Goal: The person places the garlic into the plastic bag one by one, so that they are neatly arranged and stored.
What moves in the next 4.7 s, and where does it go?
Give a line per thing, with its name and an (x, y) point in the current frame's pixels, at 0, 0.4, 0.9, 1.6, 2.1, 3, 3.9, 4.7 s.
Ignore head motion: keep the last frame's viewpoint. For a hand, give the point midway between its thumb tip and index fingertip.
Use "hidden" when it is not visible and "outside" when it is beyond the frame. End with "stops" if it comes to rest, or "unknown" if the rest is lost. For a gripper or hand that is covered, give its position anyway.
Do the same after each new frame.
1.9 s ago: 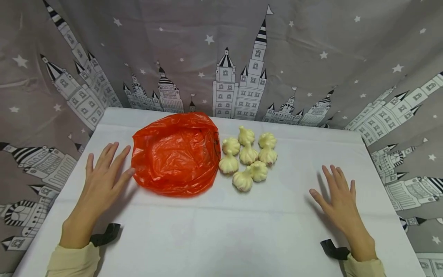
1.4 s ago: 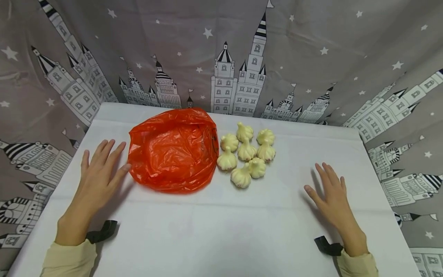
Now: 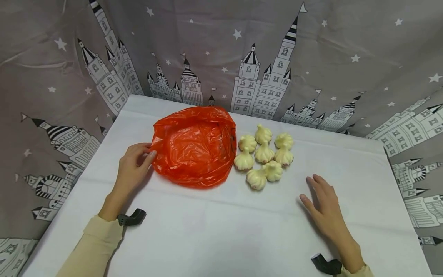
white garlic bulb: (273, 171) (273, 171) (273, 171) (273, 171) (273, 171) (271, 171) (279, 168) (271, 160)
right hand: (296, 187) (291, 187) (287, 186) (280, 183) (275, 177) (264, 164) (275, 160) (265, 152)

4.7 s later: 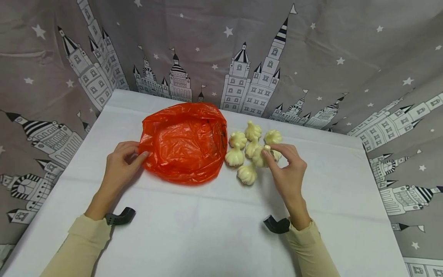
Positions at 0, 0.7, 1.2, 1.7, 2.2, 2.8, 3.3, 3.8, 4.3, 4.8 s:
white garlic bulb: (261, 157) (243, 150) (224, 144) (203, 144) (183, 146) (170, 148) (166, 154) stops
right hand: (256, 149) (237, 141) (218, 135) (196, 135) (174, 136) (158, 140) (153, 148) (154, 146) (162, 143) (172, 145)

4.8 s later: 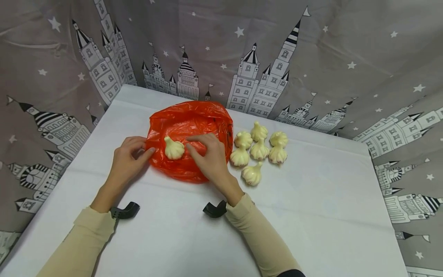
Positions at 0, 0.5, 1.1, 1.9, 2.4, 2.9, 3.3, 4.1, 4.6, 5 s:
white garlic bulb: (251, 175) (251, 175) (251, 175) (251, 175) (252, 173) (252, 173) (252, 173) (237, 155) (223, 145) (217, 138)
right hand: (179, 142) (188, 147) (212, 156) (250, 157) (250, 163) (249, 164) (250, 163) (235, 147) (220, 134) (212, 127)

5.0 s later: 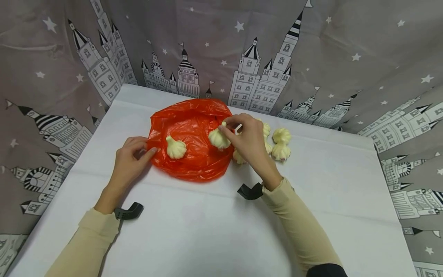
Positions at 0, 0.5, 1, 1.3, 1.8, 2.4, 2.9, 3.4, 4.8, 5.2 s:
white garlic bulb: (219, 138) (207, 132) (195, 129) (190, 128) (182, 128) (175, 131) stops
right hand: (214, 125) (201, 119) (186, 117) (180, 116) (171, 116) (163, 121) (159, 124) (157, 123) (185, 128) (202, 131)

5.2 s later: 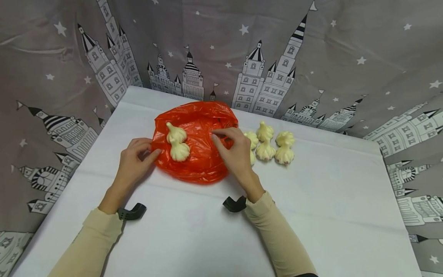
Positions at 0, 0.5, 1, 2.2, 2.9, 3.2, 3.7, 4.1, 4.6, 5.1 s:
white garlic bulb: (252, 157) (252, 157) (252, 157) (241, 159) (236, 155) (233, 147) (226, 140) (219, 136) (213, 132) (206, 128)
right hand: (205, 134) (232, 142) (242, 145) (239, 149) (235, 143) (232, 137) (223, 130) (215, 125) (207, 120) (198, 117)

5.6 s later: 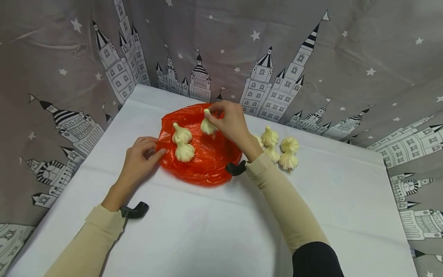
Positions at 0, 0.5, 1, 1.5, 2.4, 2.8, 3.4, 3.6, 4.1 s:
white garlic bulb: (208, 125) (201, 124) (196, 124) stops
right hand: (198, 113) (189, 112) (185, 113) (181, 114) (189, 119) (196, 128) (213, 133) (223, 136) (249, 142)

